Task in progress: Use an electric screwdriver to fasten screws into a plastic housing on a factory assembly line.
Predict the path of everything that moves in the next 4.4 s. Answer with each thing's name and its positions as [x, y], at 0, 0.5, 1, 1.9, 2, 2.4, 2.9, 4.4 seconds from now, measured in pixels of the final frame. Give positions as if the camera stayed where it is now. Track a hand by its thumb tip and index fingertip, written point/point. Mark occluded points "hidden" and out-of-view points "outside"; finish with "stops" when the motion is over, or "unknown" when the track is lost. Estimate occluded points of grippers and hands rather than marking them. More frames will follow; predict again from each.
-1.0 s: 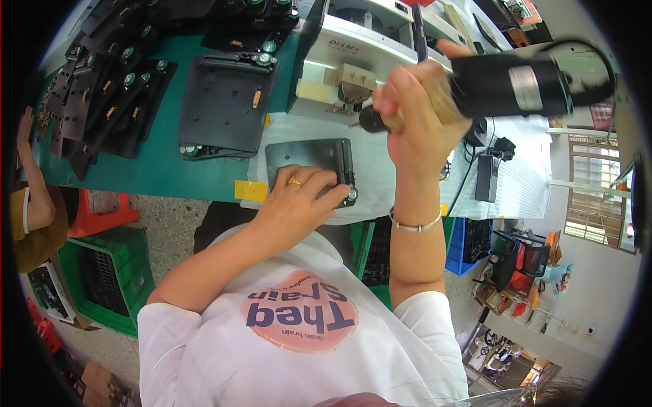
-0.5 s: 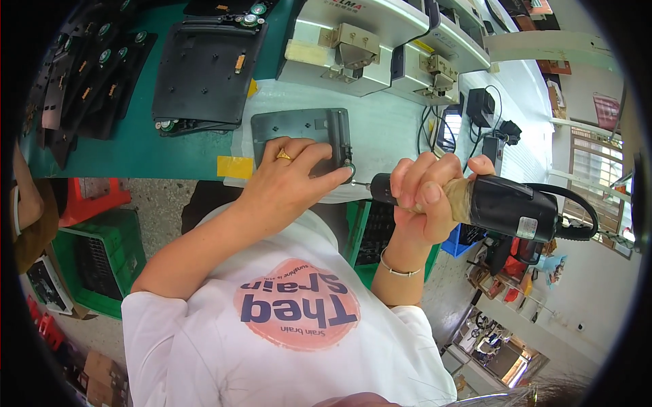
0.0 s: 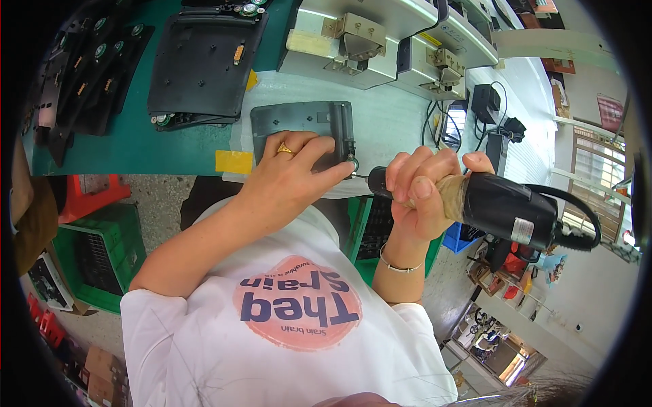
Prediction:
black electric screwdriver with taped grip: [469, 198] [464, 203] [464, 208] [497, 189] [508, 191] [539, 141] [539, 121] [444, 183]
left hand: [319, 187]/[346, 169] [339, 177]/[354, 164] [342, 173]/[354, 166] [338, 176]/[352, 169] [337, 176]/[352, 170] [332, 192]/[351, 170] [331, 192]/[350, 169] [293, 193]/[307, 179]
right hand: [414, 182]/[475, 150] [398, 187]/[477, 151] [397, 186]/[474, 155] [460, 166]/[504, 149] [480, 164]/[519, 151] [528, 100]/[555, 112] [519, 80]/[549, 85] [369, 172]/[426, 133]

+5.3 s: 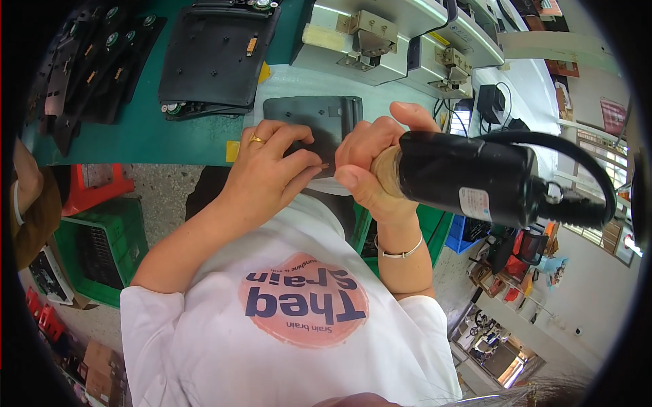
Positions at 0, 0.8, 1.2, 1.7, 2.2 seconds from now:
black electric screwdriver with taped grip: [433, 173] [435, 196] [417, 213] [541, 151] [538, 133]
right hand: [328, 171]/[386, 97] [342, 173]/[404, 150] [329, 181]/[389, 163] [530, 112]/[556, 123] [526, 91]/[554, 104]

